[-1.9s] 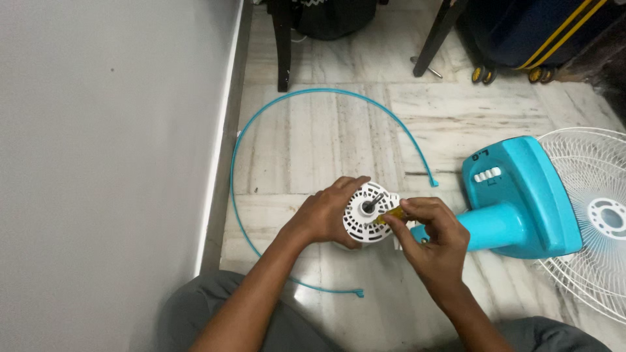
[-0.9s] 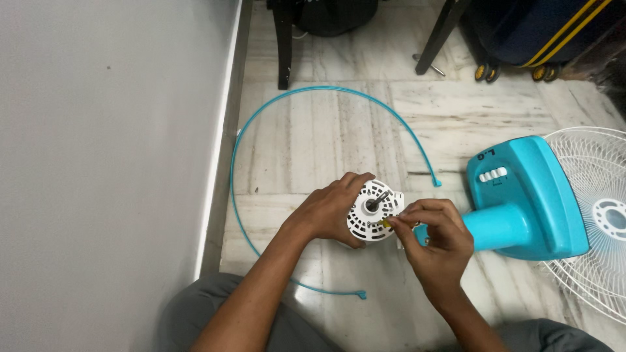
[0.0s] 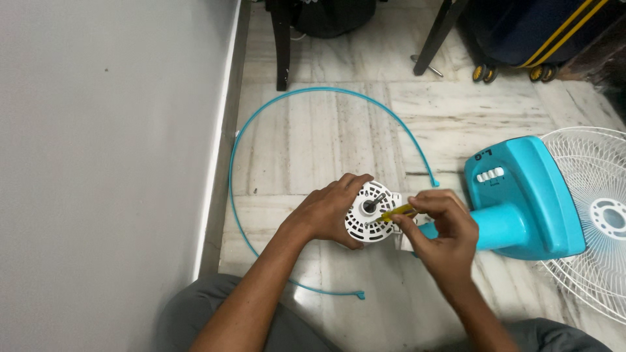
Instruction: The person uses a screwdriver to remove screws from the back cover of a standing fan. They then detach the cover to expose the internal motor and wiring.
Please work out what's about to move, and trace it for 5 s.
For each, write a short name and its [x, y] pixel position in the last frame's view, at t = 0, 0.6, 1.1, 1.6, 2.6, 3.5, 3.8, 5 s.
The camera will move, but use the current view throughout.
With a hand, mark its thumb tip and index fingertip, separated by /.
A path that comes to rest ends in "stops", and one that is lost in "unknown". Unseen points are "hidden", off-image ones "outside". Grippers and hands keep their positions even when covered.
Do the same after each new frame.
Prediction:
yellow-handled screwdriver: [396, 211] [386, 225] [393, 218] [387, 215] [389, 227] [382, 217] [381, 217] [401, 215]
right hand: [397, 216]/[411, 200] [393, 234]/[391, 222] [397, 218]/[408, 209] [399, 223]/[393, 207] [385, 236]/[373, 220] [390, 221]/[387, 209] [396, 220]/[386, 206] [397, 217]/[408, 193]

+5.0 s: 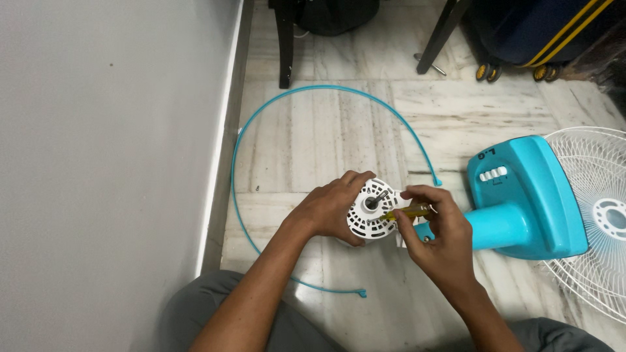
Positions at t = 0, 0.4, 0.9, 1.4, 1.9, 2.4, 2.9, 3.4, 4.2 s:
right hand: [399, 216]/[411, 192] [397, 218]/[402, 194] [404, 218]/[405, 187] [399, 214]/[402, 189] [390, 219]/[397, 193] [401, 220]/[403, 190] [399, 219]/[415, 196] [396, 218]/[405, 198] [404, 218]/[412, 193]

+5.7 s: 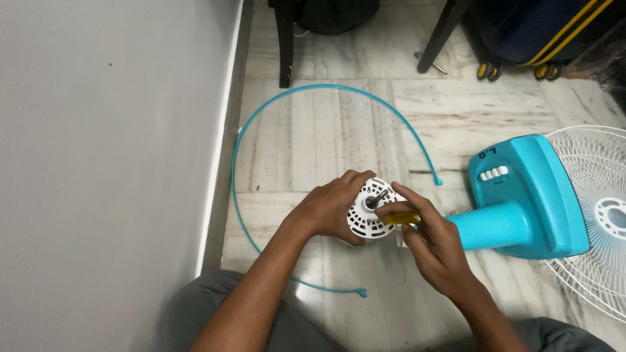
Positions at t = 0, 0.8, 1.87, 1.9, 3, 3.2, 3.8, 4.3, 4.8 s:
yellow-handled screwdriver: [397, 218] [402, 213] [399, 226] [399, 226] [386, 227] [383, 228] [383, 226] [381, 226] [378, 224]
right hand: [409, 231]/[397, 184] [391, 220]/[410, 185] [372, 226]/[382, 214] [372, 227]/[381, 216] [368, 227]/[373, 217] [370, 225]/[374, 217] [372, 226]/[372, 217] [372, 220]/[375, 213] [371, 222]/[377, 217]

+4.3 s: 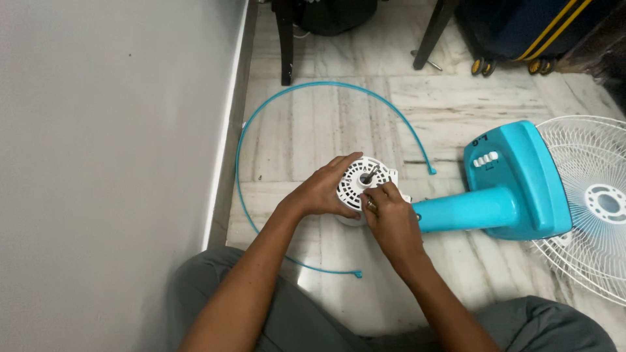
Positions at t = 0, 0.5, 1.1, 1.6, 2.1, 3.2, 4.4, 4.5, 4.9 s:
yellow-handled screwdriver: [372, 205] [368, 203] [387, 200] [414, 219] [412, 212] [393, 218] [433, 161] [425, 149] [393, 156]
turquoise fan with white motor housing: [471, 209] [469, 209] [470, 210] [472, 206] [472, 206] [472, 206] [491, 202] [487, 201] [470, 192]
left hand: [356, 220]/[362, 153] [354, 222]/[360, 154] [352, 178]/[351, 157] [386, 191]/[391, 191] [368, 175]/[372, 173] [253, 177]/[236, 172] [365, 210]/[364, 151] [365, 207]/[368, 153] [362, 207]/[370, 160]
right hand: [363, 200]/[366, 194] [362, 202]/[368, 197] [371, 196]/[375, 190] [391, 200]/[397, 192] [392, 196]/[395, 185] [378, 201]/[379, 192] [417, 162]/[415, 142] [406, 151]/[406, 133] [391, 154]/[390, 145]

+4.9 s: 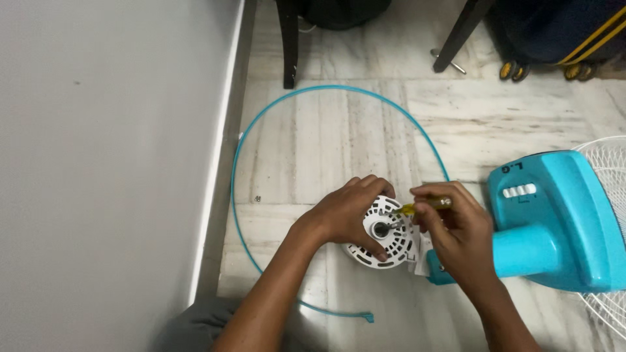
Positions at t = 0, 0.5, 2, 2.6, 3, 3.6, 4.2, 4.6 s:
yellow-handled screwdriver: [421, 206] [416, 204] [430, 203] [432, 204] [431, 205] [426, 208] [429, 209] [438, 206]
left hand: [378, 263]/[389, 202] [378, 262]/[387, 204] [375, 207]/[376, 205] [380, 210]/[376, 205] [367, 192]/[366, 188] [260, 182]/[260, 182] [248, 190]/[249, 193] [283, 181]/[296, 165]
right hand: [418, 204]/[416, 192] [417, 201]/[418, 191] [449, 187]/[438, 196] [458, 189]/[444, 197] [460, 190]/[447, 198] [450, 195]/[436, 201] [452, 196]/[437, 202] [463, 193]/[448, 198]

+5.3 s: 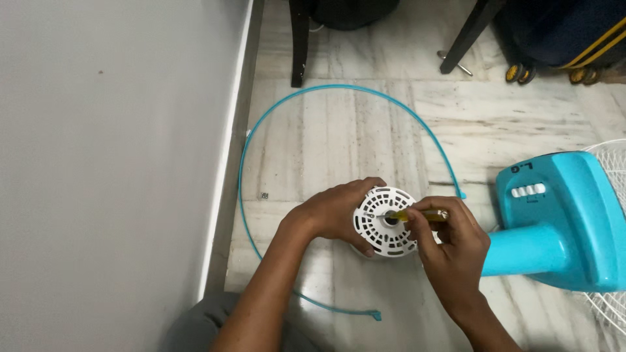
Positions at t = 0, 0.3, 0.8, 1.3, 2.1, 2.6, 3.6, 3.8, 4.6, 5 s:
yellow-handled screwdriver: [416, 215] [406, 216] [403, 216] [400, 210] [396, 207] [396, 214] [396, 208] stops
turquoise fan with white motor housing: [512, 251] [510, 250] [512, 252] [512, 250] [516, 252] [525, 251] [518, 251] [518, 252] [518, 252] [525, 250]
right hand: [412, 212]/[418, 206] [404, 212]/[415, 205] [405, 206]/[414, 203] [394, 204]/[401, 205] [379, 213]/[379, 208] [386, 214]/[378, 211] [382, 214]/[380, 180] [388, 212]/[385, 180] [389, 213]/[398, 185] [403, 211]/[413, 200]

